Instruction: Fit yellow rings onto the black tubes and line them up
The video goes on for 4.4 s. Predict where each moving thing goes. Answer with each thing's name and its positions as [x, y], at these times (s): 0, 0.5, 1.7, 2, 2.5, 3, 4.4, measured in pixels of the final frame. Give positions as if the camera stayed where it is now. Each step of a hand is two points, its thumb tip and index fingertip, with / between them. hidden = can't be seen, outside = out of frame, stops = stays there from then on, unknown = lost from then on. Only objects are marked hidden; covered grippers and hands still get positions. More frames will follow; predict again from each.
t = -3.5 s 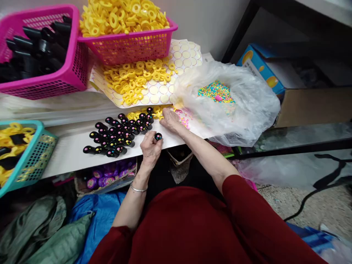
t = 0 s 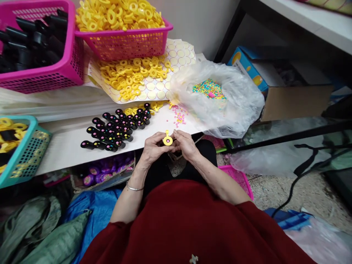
black tube: [167, 143] [173, 155] [173, 151] hidden hidden hidden hidden
yellow ring with tab: [168, 140] [178, 155] [179, 151] hidden hidden hidden hidden
yellow ring with tab: hidden hidden hidden hidden [152, 110] [168, 117] [159, 124]
left hand: [174, 148]/[171, 138] [182, 159]/[182, 154] [175, 152]/[179, 147] [149, 119]/[142, 115] [150, 120]/[147, 120] [166, 121]/[159, 118] [159, 121]/[158, 121]
right hand: [171, 129]/[170, 137] [177, 154]/[176, 150] [174, 155]/[173, 148] [176, 154]/[176, 151] [156, 113]/[152, 111] [170, 117]/[168, 119] [159, 126]/[157, 124]

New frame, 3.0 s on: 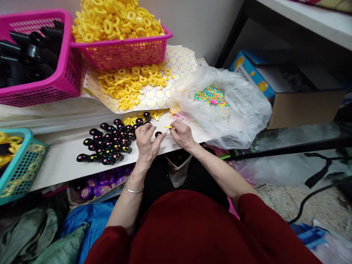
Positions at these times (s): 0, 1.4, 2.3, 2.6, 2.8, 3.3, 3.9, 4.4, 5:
black tube: [158, 135] [160, 137] [159, 138] [160, 137] [159, 140] [162, 141] [161, 145] [171, 160] [161, 145]
yellow ring with tab: [169, 128] [160, 134] [160, 135] [159, 134] [159, 136] [161, 137] [161, 138] [181, 154] [176, 140]
left hand: [167, 133]/[159, 129] [159, 132]/[158, 131] [159, 130]/[158, 132] [157, 131]/[157, 134] [157, 130]/[157, 133] [160, 130]/[157, 133] [165, 142]/[162, 138] [178, 166]/[175, 153] [168, 150]/[166, 143]
right hand: [172, 127]/[169, 129] [159, 137]/[157, 134] [160, 129]/[159, 132] [159, 129]/[160, 132] [158, 130]/[159, 135] [160, 130]/[159, 132] [164, 137]/[166, 137] [176, 161]/[177, 152] [170, 143]/[174, 136]

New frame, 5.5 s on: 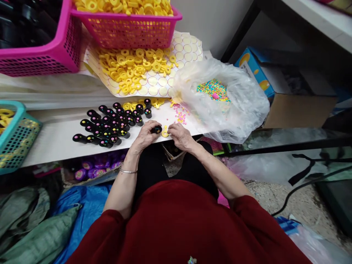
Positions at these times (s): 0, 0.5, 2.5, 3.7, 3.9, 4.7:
black tube: [156, 130] [158, 131] [158, 134] [169, 155] [173, 157] [171, 150]
yellow ring with tab: [165, 133] [166, 130] [159, 131] [172, 152] [176, 155] [176, 151]
left hand: [160, 134]/[162, 127] [161, 136]/[157, 121] [157, 125]/[158, 127] [176, 160]/[177, 148] [181, 163]/[180, 152] [176, 158]/[175, 146]
right hand: [172, 134]/[166, 134] [165, 132]/[162, 128] [157, 124]/[164, 129] [180, 139]/[169, 143] [180, 156]/[169, 149] [172, 154]/[169, 146]

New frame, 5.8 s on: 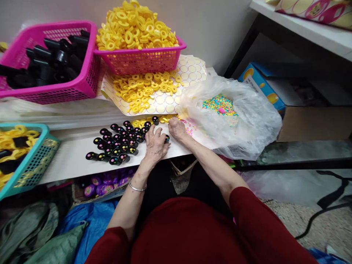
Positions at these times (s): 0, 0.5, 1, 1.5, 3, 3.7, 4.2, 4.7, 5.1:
black tube: [166, 139] [166, 139] [166, 141] [166, 141] [167, 142] [166, 143] [169, 152] [184, 174] hidden
yellow ring with tab: [170, 121] [166, 143] [167, 138] [167, 137] [167, 139] [166, 140] [170, 146] [185, 169] [194, 173]
left hand: [168, 142]/[167, 138] [167, 139]/[164, 140] [161, 133]/[162, 135] [165, 134]/[166, 136] [165, 133]/[167, 135] [166, 132]/[167, 134] [177, 152]/[172, 143] [190, 171]/[191, 164] [193, 180]/[197, 178]
right hand: [170, 123]/[168, 123] [168, 145]/[166, 140] [164, 140]/[167, 135] [164, 140]/[166, 137] unknown

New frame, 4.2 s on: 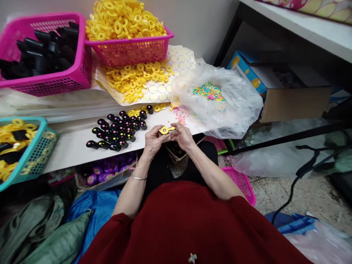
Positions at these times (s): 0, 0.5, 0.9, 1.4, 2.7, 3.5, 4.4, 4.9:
black tube: [163, 133] [178, 149] hidden hidden hidden hidden hidden hidden
yellow ring with tab: [164, 130] [179, 147] [187, 150] [182, 152] hidden hidden hidden hidden
black tube: [143, 125] [143, 125] [143, 125] [143, 125] [158, 127] [159, 124] [160, 128] [160, 128]
yellow ring with tab: hidden hidden hidden hidden [171, 105] [161, 132] [160, 125] [160, 125]
left hand: [171, 134]/[167, 127] [183, 148]/[184, 143] [186, 156]/[190, 154] [182, 155]/[185, 153] [160, 128]/[159, 122] [163, 130]/[159, 128] unknown
right hand: [175, 120]/[170, 126] [178, 143]/[173, 142] [184, 160]/[179, 150] [177, 157]/[174, 152] [170, 106]/[168, 109] [160, 135]/[158, 131] [159, 127]/[160, 127] [167, 122]/[167, 122]

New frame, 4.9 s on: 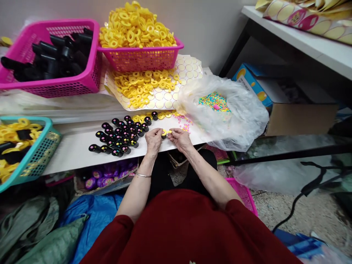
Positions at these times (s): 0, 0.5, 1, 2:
yellow ring with tab: [164, 133] [163, 134] [166, 137] [196, 179]
left hand: [163, 129]/[164, 132] [162, 129]/[165, 131] [168, 140]/[169, 138] [198, 182]/[197, 180]
right hand: [171, 130]/[171, 130] [162, 132]/[166, 130] [164, 140]/[167, 137] [192, 188]/[187, 172]

